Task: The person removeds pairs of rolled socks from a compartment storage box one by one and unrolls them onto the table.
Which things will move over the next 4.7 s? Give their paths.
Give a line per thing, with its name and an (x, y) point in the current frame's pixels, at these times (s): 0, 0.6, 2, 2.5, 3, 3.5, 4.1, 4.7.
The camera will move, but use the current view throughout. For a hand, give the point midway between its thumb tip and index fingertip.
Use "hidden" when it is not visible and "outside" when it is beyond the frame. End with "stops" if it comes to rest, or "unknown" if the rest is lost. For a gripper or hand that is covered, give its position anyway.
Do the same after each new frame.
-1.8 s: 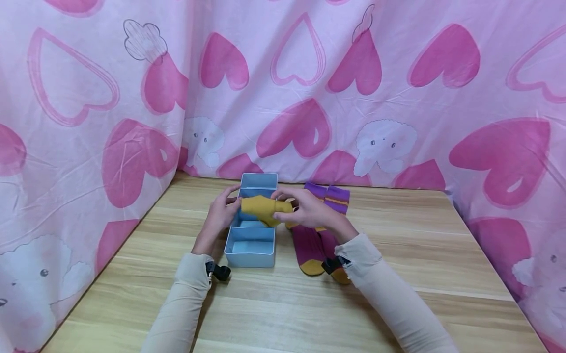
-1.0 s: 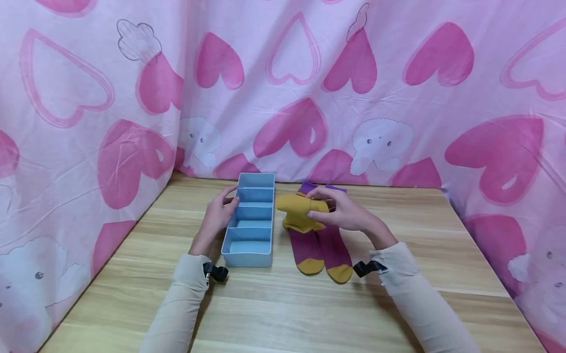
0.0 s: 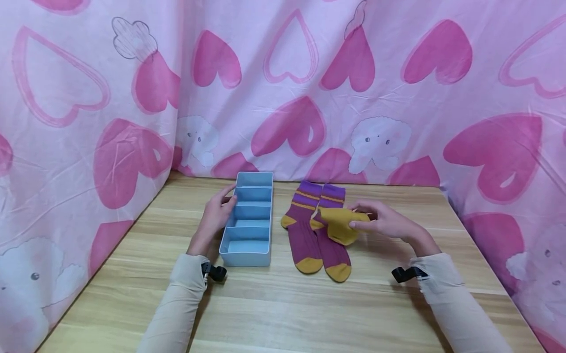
pair of mustard yellow socks with striped cuffs: (341, 224) (355, 230) (360, 230) (361, 230) (359, 230) (359, 230) (361, 230) (364, 235)
left hand: (235, 189) (235, 189) (307, 203) (348, 226) (355, 242) (356, 242) (356, 248) (360, 250)
right hand: (350, 221) (362, 229) (361, 224) (362, 224) (361, 223) (360, 225) (362, 219) (364, 224)

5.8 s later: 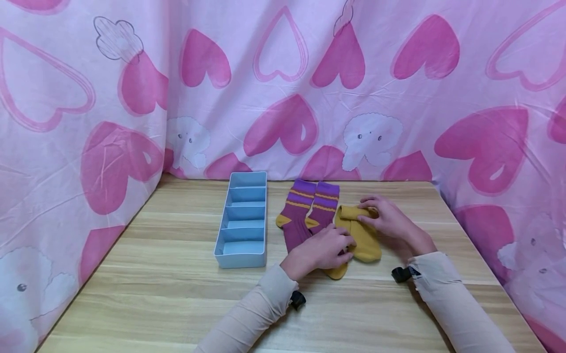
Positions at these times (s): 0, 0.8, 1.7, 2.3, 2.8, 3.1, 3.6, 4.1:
right hand: (361, 214) (363, 211) (362, 206) (359, 205) (361, 205) (362, 202) stops

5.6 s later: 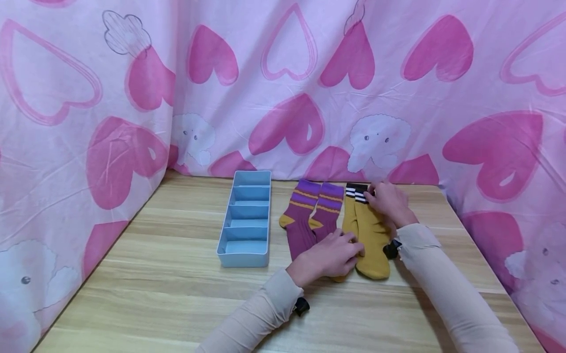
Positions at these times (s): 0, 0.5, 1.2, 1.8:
left hand: (363, 261) (362, 253) (361, 241) (359, 243)
right hand: (370, 196) (372, 198) (369, 217) (378, 217)

